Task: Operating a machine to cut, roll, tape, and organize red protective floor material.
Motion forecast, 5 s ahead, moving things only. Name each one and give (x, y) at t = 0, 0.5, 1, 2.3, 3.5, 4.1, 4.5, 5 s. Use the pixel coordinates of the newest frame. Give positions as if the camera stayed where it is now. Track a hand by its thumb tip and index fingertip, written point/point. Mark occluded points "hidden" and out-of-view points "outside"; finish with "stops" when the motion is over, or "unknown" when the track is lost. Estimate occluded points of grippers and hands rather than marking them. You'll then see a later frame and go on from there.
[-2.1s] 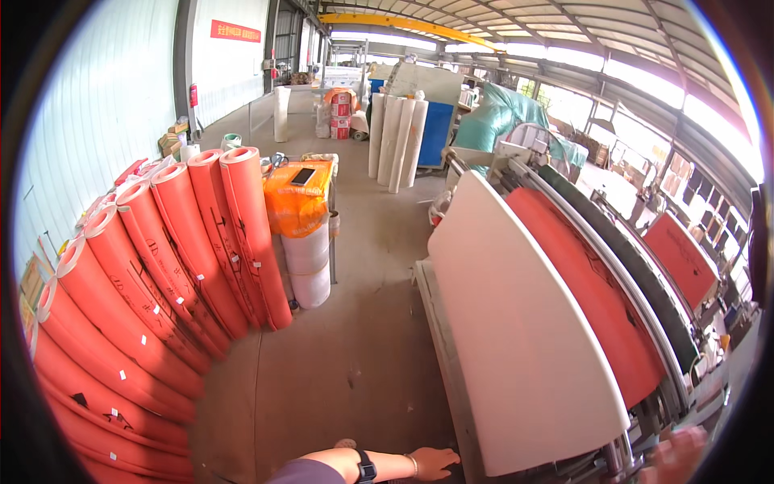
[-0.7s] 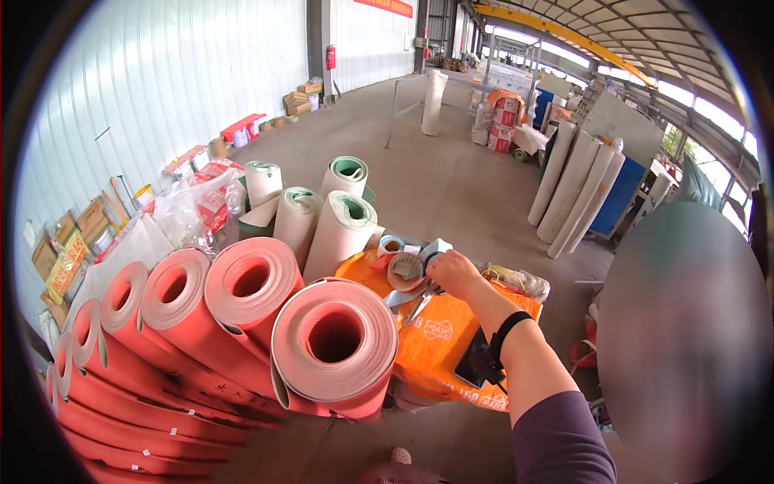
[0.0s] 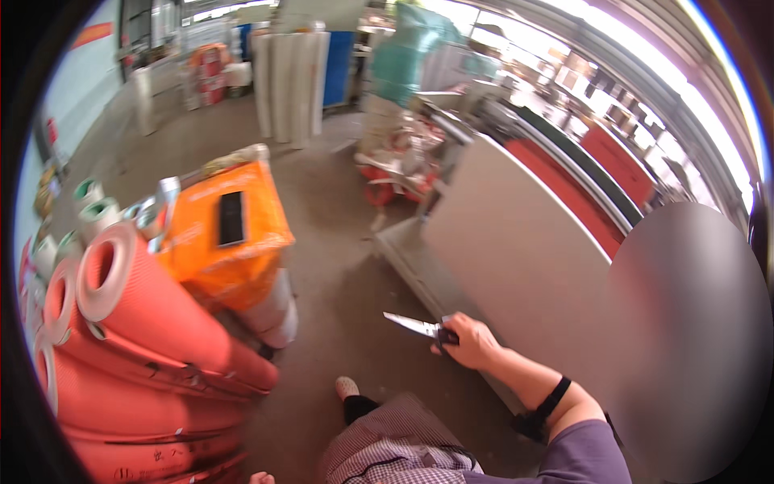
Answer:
black-handled scissors: (429, 329) (565, 449) (591, 468) (573, 447) (520, 348) (438, 261) (411, 225) (457, 268)
red printed mat strip: hidden hidden hidden hidden hidden (498, 356) (467, 334) (466, 340)
left hand: (270, 475)/(264, 471) (416, 439)/(412, 437) (577, 434)/(577, 434) (562, 440)/(557, 437) (536, 381)/(527, 377) (505, 401)/(500, 413) (503, 417)/(498, 422) (491, 421)/(488, 424)
right hand: (433, 349)/(444, 331) (567, 455)/(574, 451) (591, 471)/(596, 465) (570, 450)/(581, 438) (515, 358)/(528, 349) (439, 265)/(450, 261) (405, 233)/(420, 234) (452, 266)/(460, 266)

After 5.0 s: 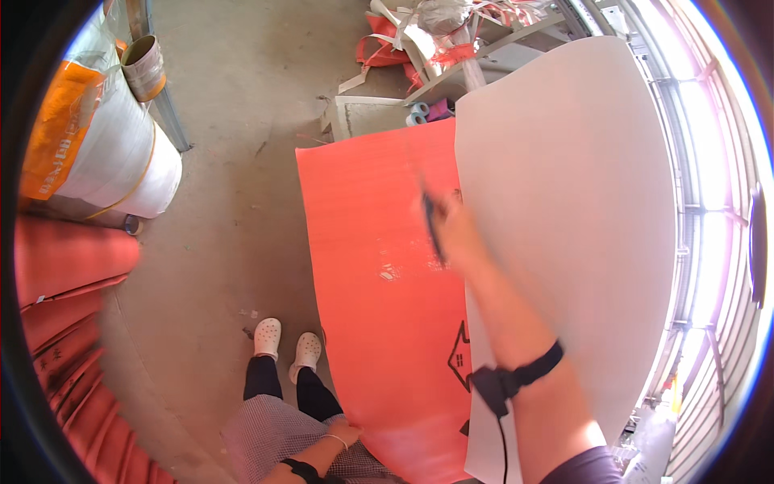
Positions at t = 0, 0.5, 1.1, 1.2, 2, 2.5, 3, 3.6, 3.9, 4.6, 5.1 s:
black-handled scissors: (428, 208) (498, 399) (525, 435) (524, 440) outside outside outside outside outside outside outside
red printed mat strip: (385, 296) (416, 306) (422, 339) (423, 345) (434, 367) (364, 296) stops
white-backed roll of red floor mat: (568, 236) (568, 236) (568, 236) (568, 236) (568, 236) (568, 236) (568, 236) (592, 472) (592, 483) outside outside
left hand: (368, 429)/(363, 426) (370, 407)/(368, 401) (386, 436)/(382, 430) (384, 434)/(379, 429) (384, 423)/(377, 424) (433, 452)/(432, 438) outside (559, 483)/(580, 474) (561, 483)/(584, 470) outside/(587, 471) (449, 449)/(439, 444)
right hand: (423, 205)/(437, 209) (489, 403)/(498, 402) (518, 437)/(522, 437) (516, 441)/(518, 441) outside outside outside outside outside outside outside

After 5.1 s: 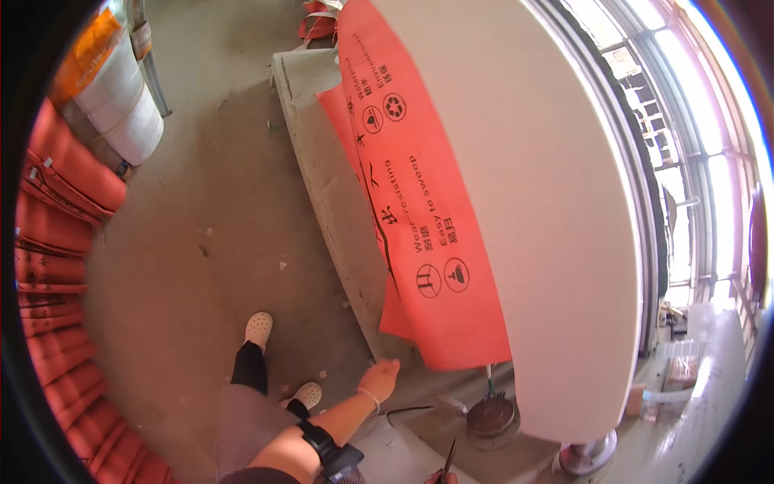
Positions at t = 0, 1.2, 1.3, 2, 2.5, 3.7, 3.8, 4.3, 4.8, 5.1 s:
black-handled scissors: (447, 466) hidden hidden (410, 440) (413, 423) (415, 414) (415, 409) (420, 399) (423, 405) (422, 410)
red printed mat strip: (369, 206) (294, 265) (294, 257) (320, 254) (316, 261) (317, 263) (318, 263) (325, 260) (337, 254) (342, 259)
left hand: (406, 364)/(398, 365) (365, 398)/(357, 393) (368, 391)/(362, 389) (342, 377)/(341, 377) (343, 381)/(343, 381) (347, 391)/(348, 393) (346, 391)/(347, 392) (343, 387)/(342, 388) (336, 373)/(339, 381) (339, 375)/(342, 383)
right hand: (433, 481)/(438, 478) (449, 457)/(452, 448) (444, 460)/(450, 449) (396, 443)/(410, 438) (401, 423)/(414, 425) (401, 414)/(417, 423) (402, 412)/(417, 419) (407, 397)/(421, 402) (412, 405)/(419, 408) (411, 409)/(420, 410)

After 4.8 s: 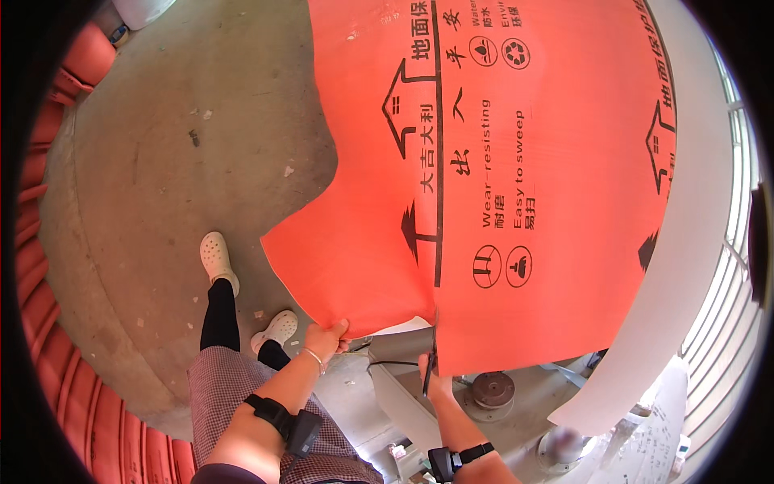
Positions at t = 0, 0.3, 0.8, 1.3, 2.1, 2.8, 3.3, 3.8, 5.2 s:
black-handled scissors: (432, 356) (431, 362) (432, 320) (429, 180) outside outside (405, 76) outside (295, 402)
red printed mat strip: (381, 175) (381, 182) (373, 177) (364, 166) (295, 152) hidden hidden hidden hidden
white-backed roll of red floor mat: (701, 212) (701, 212) (701, 212) (701, 212) (701, 212) (701, 212) (701, 212) (701, 212) (655, 258)
left hand: (345, 319)/(346, 327) (347, 320)/(347, 328) (338, 336)/(340, 340) (263, 334)/(266, 337) (170, 358)/(169, 353) unknown
right hand: (421, 356)/(425, 358) (421, 361)/(427, 360) (420, 320)/(442, 306) (412, 172)/(430, 196) outside outside (390, 75)/(389, 100) outside (270, 411)/(259, 411)

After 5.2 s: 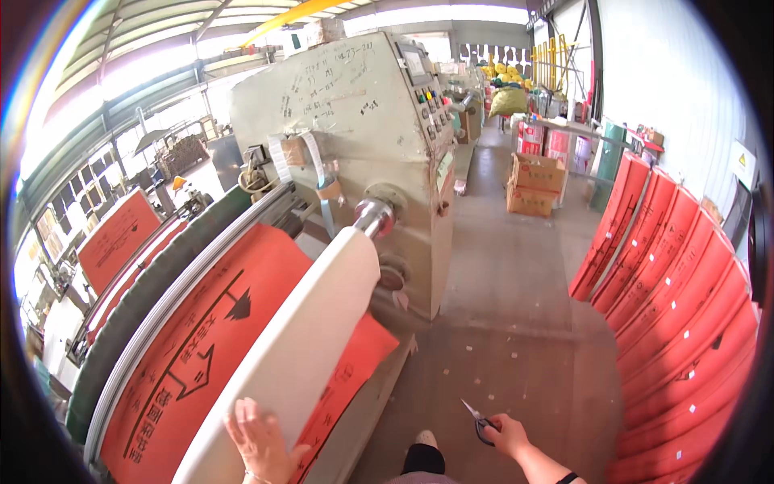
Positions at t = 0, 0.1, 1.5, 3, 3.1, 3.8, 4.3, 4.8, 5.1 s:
black-handled scissors: (480, 420) (480, 391) hidden hidden hidden hidden hidden hidden hidden
white-backed roll of red floor mat: (290, 363) (295, 352) (307, 324) (310, 313) (316, 308) (320, 292) stops
left hand: (293, 446)/(260, 411) (308, 432)/(282, 399) (317, 325)/(287, 300) (321, 325)/(291, 299) (325, 325)/(295, 296) (312, 330)/(282, 310) unknown
right hand: (487, 430)/(494, 422) (488, 399)/(494, 392) unknown

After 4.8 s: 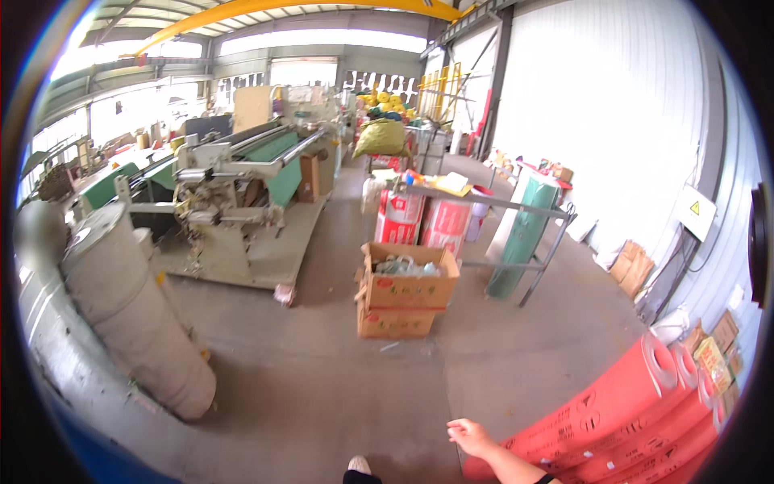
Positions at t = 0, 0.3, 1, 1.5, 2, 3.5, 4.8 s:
orange and blue tape dispenser: (414, 179) (414, 179) (414, 179) (417, 161) (299, 339) hidden hidden
left hand: outside (306, 410)/(302, 408) (329, 365)/(323, 371) (337, 347)/(330, 354) (321, 396)/(307, 399) unknown
right hand: (449, 428)/(448, 423) (488, 327)/(486, 327) (417, 182)/(421, 180) (416, 174)/(419, 173) (334, 335)/(326, 330) unknown

